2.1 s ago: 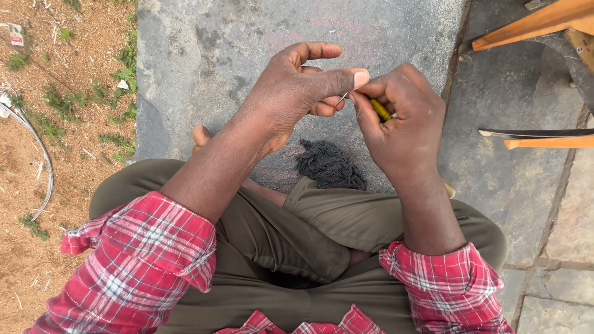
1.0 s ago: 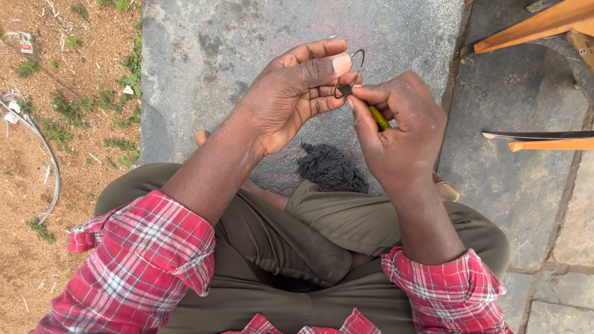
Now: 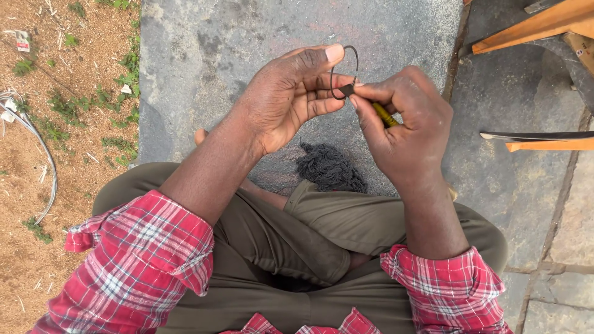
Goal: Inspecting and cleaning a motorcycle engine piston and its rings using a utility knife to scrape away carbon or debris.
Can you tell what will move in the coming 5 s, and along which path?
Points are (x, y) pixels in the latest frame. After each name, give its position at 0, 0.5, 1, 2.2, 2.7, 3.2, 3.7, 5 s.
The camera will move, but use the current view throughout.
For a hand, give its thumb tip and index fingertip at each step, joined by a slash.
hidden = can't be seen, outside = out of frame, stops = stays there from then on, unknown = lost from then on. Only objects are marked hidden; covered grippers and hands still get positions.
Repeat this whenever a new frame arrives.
thin metal piston ring: (344, 72) (344, 76) (356, 85) (358, 83) (352, 84) (343, 88) (344, 90) (337, 89)
yellow utility knife: (384, 114) (384, 114) (389, 109) (380, 112) (375, 114) (368, 118) (370, 118) (365, 115)
left hand: (323, 54)/(339, 55) (328, 57)/(337, 59) (348, 77)/(346, 53) (351, 89)/(342, 44) (351, 83)/(339, 47) (350, 78)/(335, 54) (349, 80)/(333, 60) (349, 76)/(335, 84)
right hand: (359, 92)/(367, 88) (356, 91)/(366, 91) (362, 89)/(372, 89) (360, 92)/(371, 94) (353, 93)/(365, 95) (344, 100)/(353, 99) (341, 105)/(350, 100) (336, 107)/(344, 102)

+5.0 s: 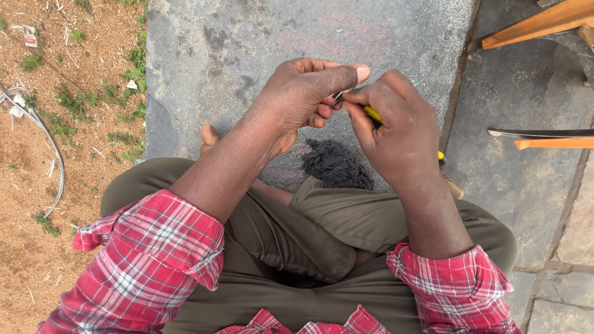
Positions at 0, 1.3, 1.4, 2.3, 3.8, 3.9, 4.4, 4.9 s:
thin metal piston ring: (345, 87) (341, 87) (342, 88) (343, 87) (358, 85) stops
yellow utility knife: (373, 114) (369, 116) (367, 119) (368, 119) (380, 113) (393, 107) stops
left hand: (358, 74)/(343, 83) (356, 74)/(341, 91) (357, 75)/(345, 87) (354, 72)/(334, 87) (348, 89)/(344, 38) (350, 88)/(344, 33) stops
right hand: (344, 105)/(353, 101) (341, 108)/(347, 101) (339, 107)/(347, 102) (341, 106)/(350, 99) (359, 94)/(369, 92) stops

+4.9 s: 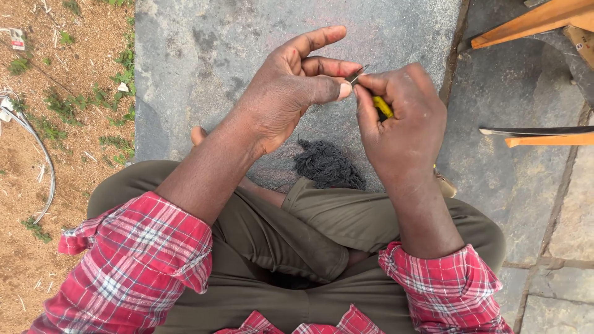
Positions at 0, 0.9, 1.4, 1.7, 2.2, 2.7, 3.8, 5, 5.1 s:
left hand: (341, 92)/(338, 30) (342, 88)/(337, 32) (340, 89)/(336, 33) (343, 90)/(338, 33) (344, 92)/(338, 36) (343, 93)/(340, 37) (356, 102)/(360, 46) (350, 79)/(338, 41) (354, 80)/(338, 40)

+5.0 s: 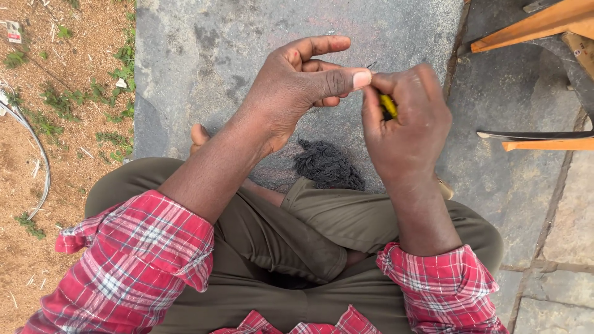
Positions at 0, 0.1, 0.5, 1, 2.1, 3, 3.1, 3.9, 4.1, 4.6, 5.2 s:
yellow utility knife: (389, 106) (385, 108) (385, 108) (389, 109) (380, 114) (386, 110) (375, 116) (379, 113) (378, 113) (380, 114) (384, 109)
left hand: (355, 81)/(342, 43) (359, 82)/(343, 42) (355, 78)/(340, 50) (352, 83)/(344, 42) (353, 89)/(345, 39) (352, 92)/(343, 40) (352, 93)/(343, 41) (351, 90)/(344, 42) stops

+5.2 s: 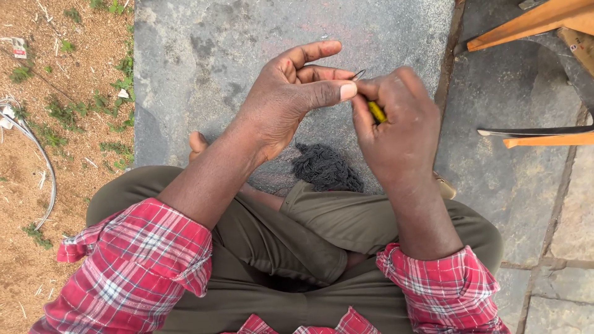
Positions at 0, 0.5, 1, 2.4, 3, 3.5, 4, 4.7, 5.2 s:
yellow utility knife: (377, 111) (371, 114) (365, 115) (379, 110) (364, 115) (369, 114) (375, 111) (370, 113) (369, 112)
right hand: (354, 93)/(366, 94) (352, 95)/(363, 94) (348, 96)/(360, 97) (349, 94)/(360, 93) (345, 93)/(357, 96) (343, 96)/(353, 98) (348, 94)/(357, 94) stops

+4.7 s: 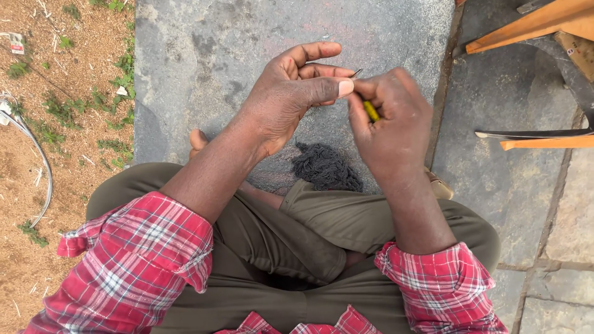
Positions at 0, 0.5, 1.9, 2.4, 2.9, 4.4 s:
yellow utility knife: (371, 110) (371, 109) (364, 114) (359, 115) hidden (360, 113)
left hand: (342, 86)/(335, 47) (340, 86)/(333, 47) (345, 80)/(327, 52) (345, 79)/(325, 56) (348, 76)/(326, 60) (344, 75)/(323, 60)

